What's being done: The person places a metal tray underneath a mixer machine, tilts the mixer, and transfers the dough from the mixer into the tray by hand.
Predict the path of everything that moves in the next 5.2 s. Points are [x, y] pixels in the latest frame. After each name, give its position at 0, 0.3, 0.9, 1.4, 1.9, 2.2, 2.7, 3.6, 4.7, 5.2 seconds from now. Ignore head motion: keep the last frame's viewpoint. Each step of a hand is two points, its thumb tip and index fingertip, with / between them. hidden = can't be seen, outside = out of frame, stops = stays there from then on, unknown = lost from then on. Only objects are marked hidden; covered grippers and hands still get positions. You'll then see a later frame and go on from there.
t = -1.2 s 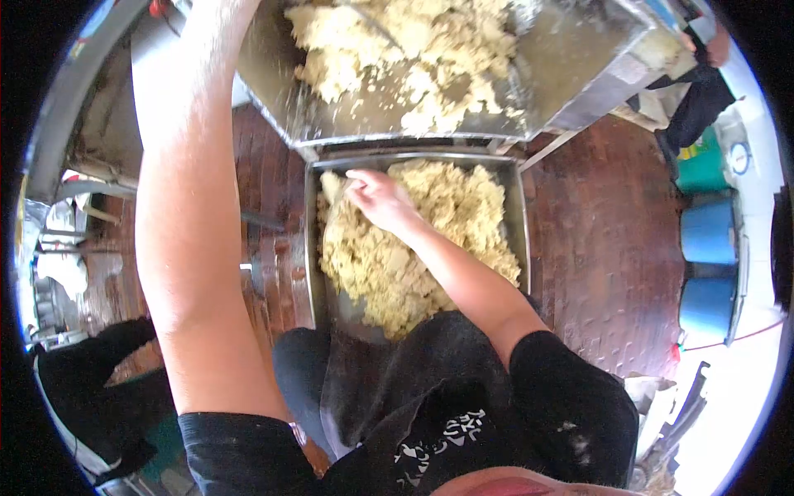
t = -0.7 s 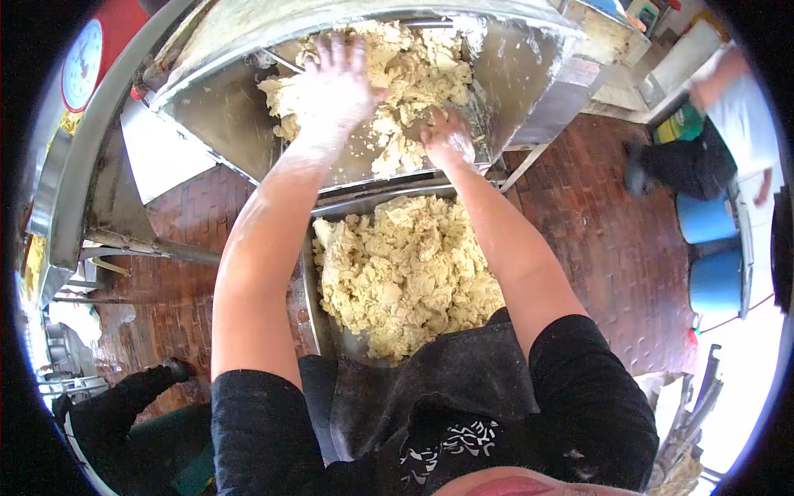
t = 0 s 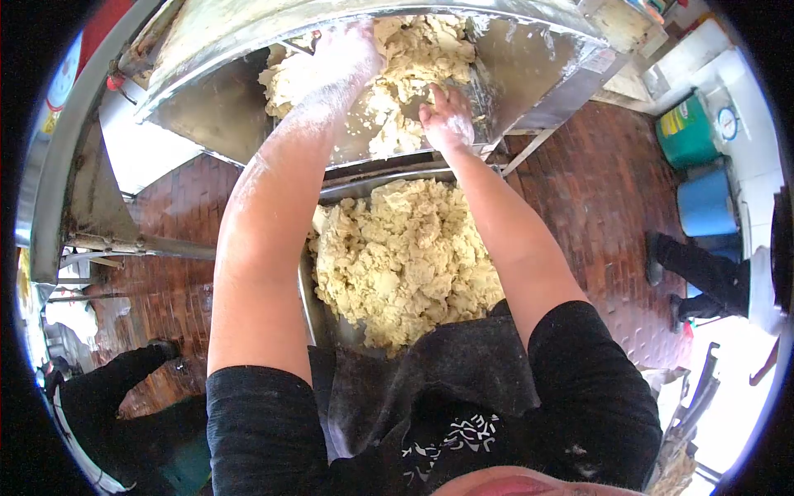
mass of crumbly yellow dough: [387, 68] [389, 71] [401, 69] [386, 71] [396, 69] [387, 81] [386, 79] [385, 86] hidden hidden
handful of yellow dough: hidden hidden hidden hidden hidden hidden [350, 76] [319, 90] [329, 324] [344, 337]
left hand: [377, 61]/[366, 19] [372, 58]/[366, 20] [396, 33]/outside [341, 28]/outside [369, 59]/[369, 27] [351, 48]/[354, 34] [348, 67]/[346, 63] [342, 91]/[291, 72] [334, 323]/[332, 296] unknown

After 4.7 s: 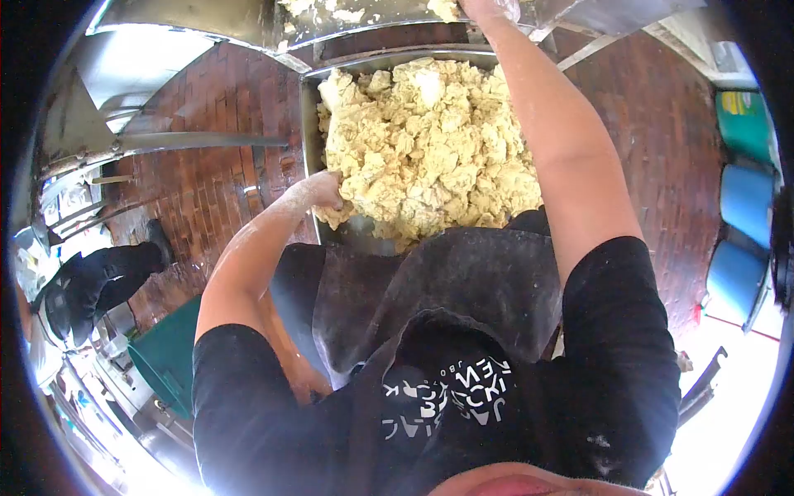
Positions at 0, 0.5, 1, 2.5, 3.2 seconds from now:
handful of yellow dough: [333, 211] [349, 226] [365, 241] [374, 199] [374, 199]

